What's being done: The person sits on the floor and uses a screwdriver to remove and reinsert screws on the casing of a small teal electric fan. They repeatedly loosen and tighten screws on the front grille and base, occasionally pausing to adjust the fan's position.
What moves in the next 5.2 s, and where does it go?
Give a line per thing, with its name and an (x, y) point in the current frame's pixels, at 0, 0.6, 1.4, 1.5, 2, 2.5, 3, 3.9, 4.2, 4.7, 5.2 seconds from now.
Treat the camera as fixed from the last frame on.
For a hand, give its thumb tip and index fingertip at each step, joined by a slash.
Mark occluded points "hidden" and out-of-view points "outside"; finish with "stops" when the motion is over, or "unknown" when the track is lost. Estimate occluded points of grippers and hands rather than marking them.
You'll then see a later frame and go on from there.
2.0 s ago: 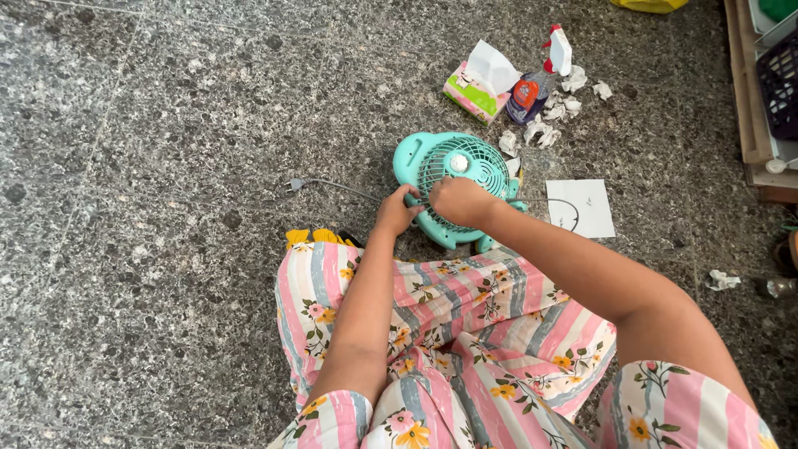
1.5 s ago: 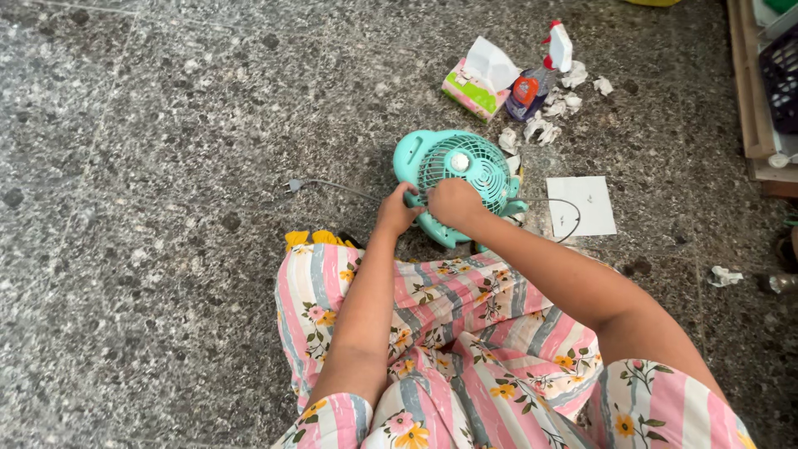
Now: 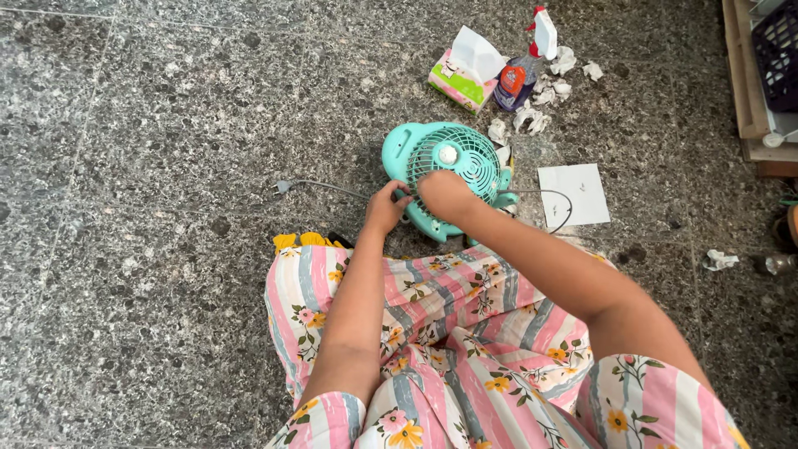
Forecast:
small teal electric fan: (445, 177) (445, 177) (444, 179) (442, 177) (437, 175) (433, 176) (435, 176) (428, 173) (430, 170) (432, 171) (434, 163)
screwdriver with yellow-green and black handle: hidden hidden (518, 136) (516, 139) (510, 152) (510, 152) hidden hidden hidden hidden (600, 153)
left hand: (411, 199)/(405, 192) (411, 198)/(406, 192) (401, 190)/(388, 182) (396, 185)/(384, 177) (386, 172)/(384, 177) (381, 167)/(379, 167) (380, 168)/(380, 167) (376, 168)/(382, 175) (381, 166)/(386, 173) (381, 165)/(385, 173) (389, 191)/(395, 193)
right hand: (429, 194)/(430, 191) (433, 199)/(431, 192) (512, 140)/(509, 147) (512, 143)/(509, 150) (505, 153)/(498, 162) (505, 157)/(499, 160) (550, 131)/(551, 134) (608, 200)/(603, 199) (559, 213)/(566, 213) (565, 212)/(569, 213) (576, 162)/(578, 159)

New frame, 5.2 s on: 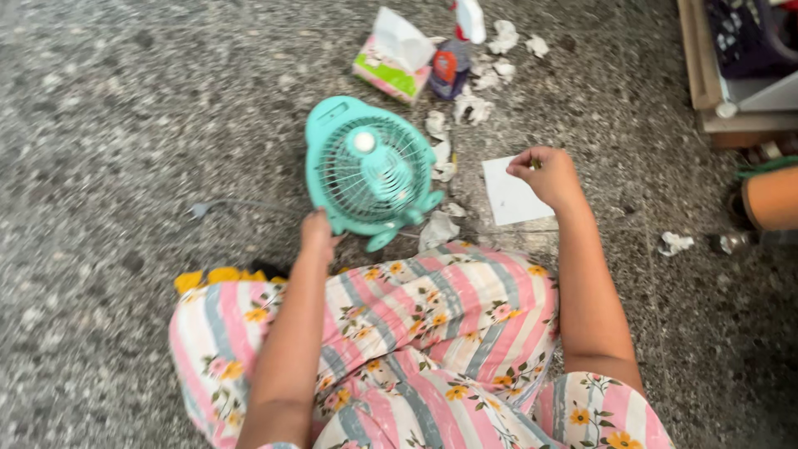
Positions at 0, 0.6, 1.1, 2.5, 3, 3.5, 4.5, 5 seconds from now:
screwdriver with yellow-green and black handle: (535, 163) (453, 210) (386, 248) hidden hidden hidden hidden (458, 209)
slim yellow screwdriver: hidden hidden hidden hidden hidden hidden (393, 194) (351, 217)
left hand: (322, 208)/(329, 208) (344, 206)/(352, 212) (345, 210)/(353, 217) (342, 210)/(349, 214) (326, 212)/(328, 210) (325, 212)/(327, 210) (339, 211)/(338, 211) (343, 212)/(339, 212)
right hand: (511, 174)/(513, 170) (359, 225)/(348, 224) (353, 223)/(351, 221) (468, 137)/(474, 128) (456, 188)/(460, 183) (439, 185)/(454, 182) (412, 209)/(403, 198) (369, 226)/(354, 217)

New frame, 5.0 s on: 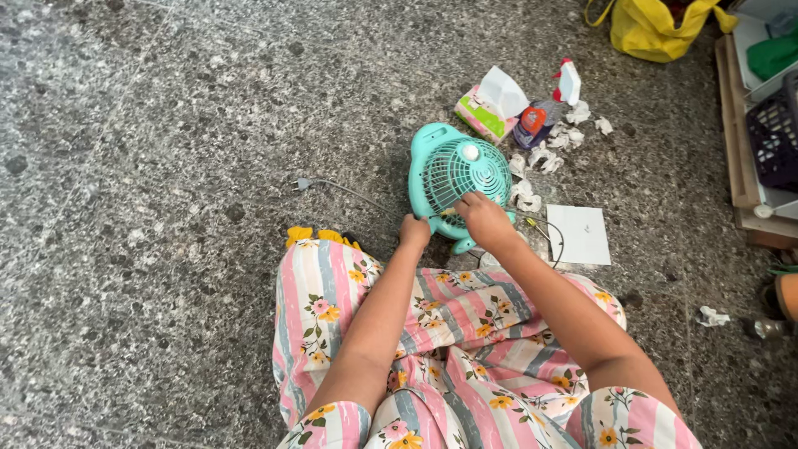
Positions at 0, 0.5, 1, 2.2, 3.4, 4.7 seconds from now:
left hand: (425, 216)/(419, 217) (425, 214)/(421, 215) (433, 216)/(421, 209) (437, 216)/(435, 209) stops
right hand: (469, 217)/(458, 208) (458, 213)/(451, 207) (443, 212)/(454, 211) (442, 213)/(452, 213) (443, 210)/(451, 200) (439, 222)/(452, 215)

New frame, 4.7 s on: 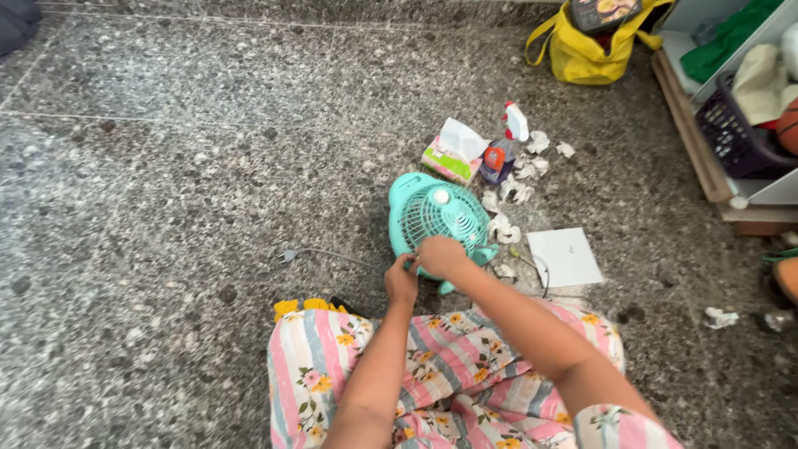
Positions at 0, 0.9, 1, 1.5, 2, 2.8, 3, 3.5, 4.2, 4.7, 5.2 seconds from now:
left hand: (418, 259)/(413, 257) (421, 258)/(418, 255) (420, 259)/(417, 255) (423, 261)/(417, 256) (427, 268)/(408, 257) (430, 267)/(424, 260) (435, 268)/(423, 260) (433, 264)/(418, 257) stops
right hand: (417, 263)/(429, 254) (427, 258)/(428, 250) (427, 260)/(429, 255) (421, 263)/(430, 245) (427, 258)/(432, 257) (431, 268)/(437, 265) (428, 256)/(442, 263) (439, 262)/(440, 258) (441, 245)/(438, 243) (441, 241)/(445, 241) (438, 247)/(437, 242)

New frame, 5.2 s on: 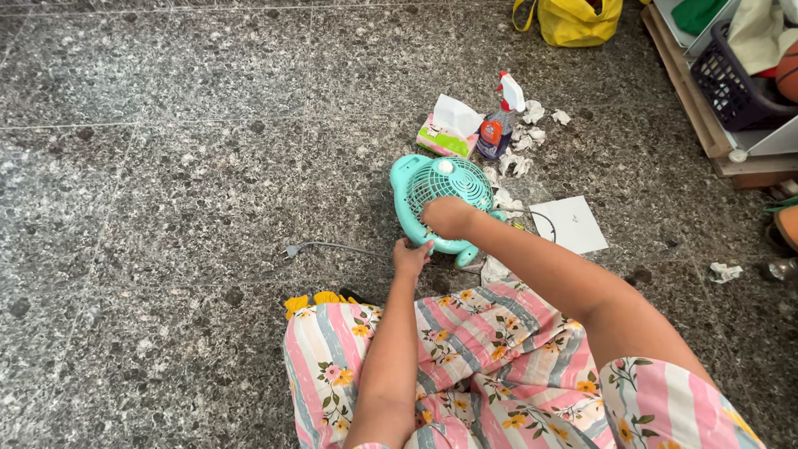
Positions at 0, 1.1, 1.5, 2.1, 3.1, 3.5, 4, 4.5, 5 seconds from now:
small teal electric fan: (443, 205) (442, 208) (440, 209) (441, 219) stops
slim yellow screwdriver: (429, 231) (430, 235) (471, 209) (537, 167) (595, 225) (584, 223) (582, 219) (604, 212) (589, 224)
left hand: (432, 243)/(416, 240) (431, 248)/(414, 241) (432, 247)/(420, 242) (402, 238)/(393, 245) (392, 228)/(383, 228) (394, 226)/(386, 225) (397, 225)/(389, 223) stops
right hand: (437, 228)/(435, 223) (439, 232)/(442, 230) (436, 234)/(439, 230) (541, 180)/(541, 180) (582, 230)/(585, 228) (575, 232)/(579, 229) (574, 225)/(580, 225) (593, 219)/(590, 224) (574, 231)/(579, 234)

